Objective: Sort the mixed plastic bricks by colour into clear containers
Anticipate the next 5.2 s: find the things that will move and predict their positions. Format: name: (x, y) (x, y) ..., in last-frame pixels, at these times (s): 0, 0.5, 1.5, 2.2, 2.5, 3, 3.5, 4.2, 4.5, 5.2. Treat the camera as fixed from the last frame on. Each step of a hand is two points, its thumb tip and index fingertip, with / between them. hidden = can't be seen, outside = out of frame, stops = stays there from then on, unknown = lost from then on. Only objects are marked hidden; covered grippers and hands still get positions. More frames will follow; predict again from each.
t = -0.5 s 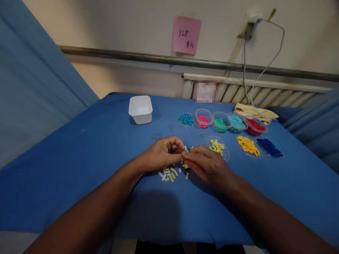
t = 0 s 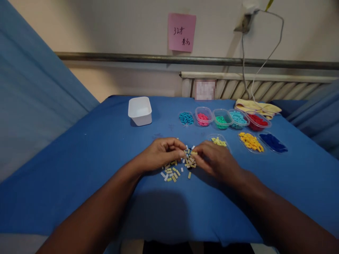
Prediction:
left hand: (184, 153)/(183, 150) (167, 152)/(171, 152) (188, 160)/(187, 151) (169, 150)/(171, 149) (172, 156)/(176, 154) (171, 158)/(176, 155) (174, 161)/(182, 160) (174, 155)/(176, 154) (172, 153)/(173, 153) (171, 158)/(175, 155)
right hand: (196, 154)/(194, 154) (220, 143)/(219, 140) (192, 161)/(184, 156) (221, 137)/(220, 135) (218, 139)/(215, 137) (200, 155)/(197, 155) (197, 160)/(194, 160) (193, 164)/(190, 165) stops

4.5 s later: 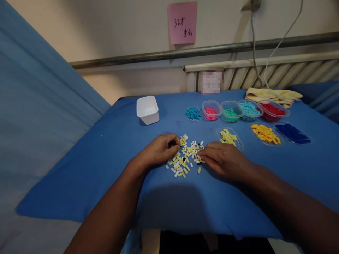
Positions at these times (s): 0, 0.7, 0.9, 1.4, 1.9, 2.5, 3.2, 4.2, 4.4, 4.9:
left hand: (180, 148)/(181, 148) (180, 153)/(183, 150) (180, 154)/(183, 151) (181, 154)/(183, 151) (183, 153)/(185, 154) (201, 148)/(196, 147) (182, 145)/(188, 143) (199, 149)/(199, 147) (200, 149)/(201, 140) (174, 134)/(178, 132)
right hand: (202, 158)/(199, 160) (202, 158)/(199, 159) (201, 158)/(199, 159) (201, 158)/(198, 159) (201, 158)/(198, 159) (199, 148)/(195, 146) (231, 133)/(227, 129) (199, 153)/(194, 149) (199, 151)/(195, 149) (229, 132)/(227, 131)

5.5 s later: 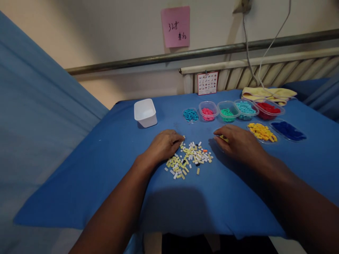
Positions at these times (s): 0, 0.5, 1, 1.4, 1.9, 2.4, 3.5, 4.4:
small pale yellow brick: hidden (184, 139) (197, 145) hidden hidden hidden hidden hidden
left hand: (180, 142)/(185, 141) (187, 141)/(184, 138) (200, 147)/(197, 147) (174, 135)/(175, 133) (182, 149)/(189, 147) (181, 150)/(184, 148) (191, 141)/(190, 140) (184, 152)/(192, 150)
right hand: (217, 138)/(215, 135) (201, 151)/(196, 142) (200, 149)/(196, 149) (224, 133)/(222, 132) (220, 137)/(219, 136) (214, 141)/(213, 143) (207, 142)/(206, 142) (211, 144)/(208, 139)

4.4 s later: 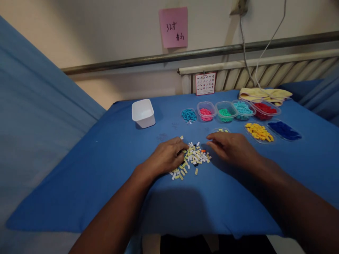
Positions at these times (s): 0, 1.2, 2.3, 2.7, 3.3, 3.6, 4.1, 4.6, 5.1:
pile of mixed yellow and white bricks: (191, 158) (191, 158) (187, 153) (188, 156) (178, 161) stops
left hand: (183, 153)/(191, 151) (198, 143)/(195, 146) (185, 141)/(184, 130) (187, 149)/(188, 137) (175, 135)/(177, 136) (174, 137)/(176, 138) (174, 137)/(176, 138) (170, 135)/(173, 136) (171, 135)/(173, 137)
right hand: (209, 144)/(206, 140) (199, 148)/(194, 148) (200, 163)/(190, 155) (198, 150)/(193, 149) (195, 152)/(189, 151) (197, 153)/(192, 152) (198, 149)/(198, 150) (228, 134)/(226, 133) (216, 158)/(210, 159)

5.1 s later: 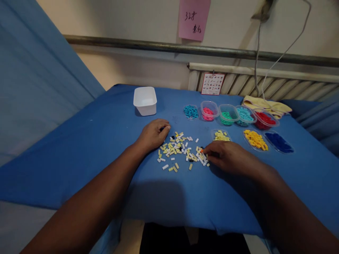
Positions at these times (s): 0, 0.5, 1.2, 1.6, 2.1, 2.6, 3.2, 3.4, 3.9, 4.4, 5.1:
small pale yellow brick: hidden hidden hidden hidden hidden hidden (182, 144) (188, 140) (190, 139) (218, 133) hidden
left hand: (170, 127)/(171, 130) (171, 129)/(173, 132) (181, 146)/(183, 148) (191, 142)/(188, 139) (181, 145)/(185, 142) (178, 147)/(181, 146) (181, 145)/(183, 145) (188, 142)/(186, 140) (192, 141)/(188, 136) (185, 139)/(186, 137) (169, 149)/(173, 148)
right hand: (210, 157)/(204, 157) (189, 152)/(186, 153) (194, 150)/(190, 147) (194, 145)/(189, 143) (224, 139)/(220, 136) (207, 144)/(204, 143) (192, 151)/(188, 147) (190, 146)/(186, 141) (189, 142)/(189, 140) (222, 136)/(218, 133) (218, 137)/(214, 133)

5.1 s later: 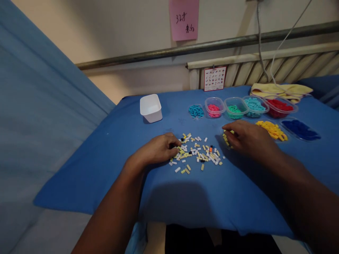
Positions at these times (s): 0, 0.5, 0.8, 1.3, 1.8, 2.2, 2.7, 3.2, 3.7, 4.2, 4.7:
small pale yellow brick: hidden hidden hidden (200, 146) (199, 147) (199, 147) (228, 129) hidden hidden hidden hidden
left hand: (179, 151)/(184, 150) (180, 150)/(184, 151) (180, 147)/(182, 148) (194, 147)/(192, 150) (193, 147)/(192, 148) (200, 145)/(196, 139) (183, 153)/(187, 151) (182, 151)/(187, 150) (189, 145)/(189, 144) (192, 138)/(192, 135) (185, 145)/(190, 143)
right hand: (228, 133)/(223, 129) (215, 145)/(210, 144) (208, 152)/(205, 153) (202, 150)/(197, 147) (201, 151)/(197, 148) (205, 148)/(200, 146) (231, 131)/(229, 130) (225, 133)/(222, 133) (209, 146)/(205, 143) (216, 137)/(211, 137) (232, 132)/(228, 131)

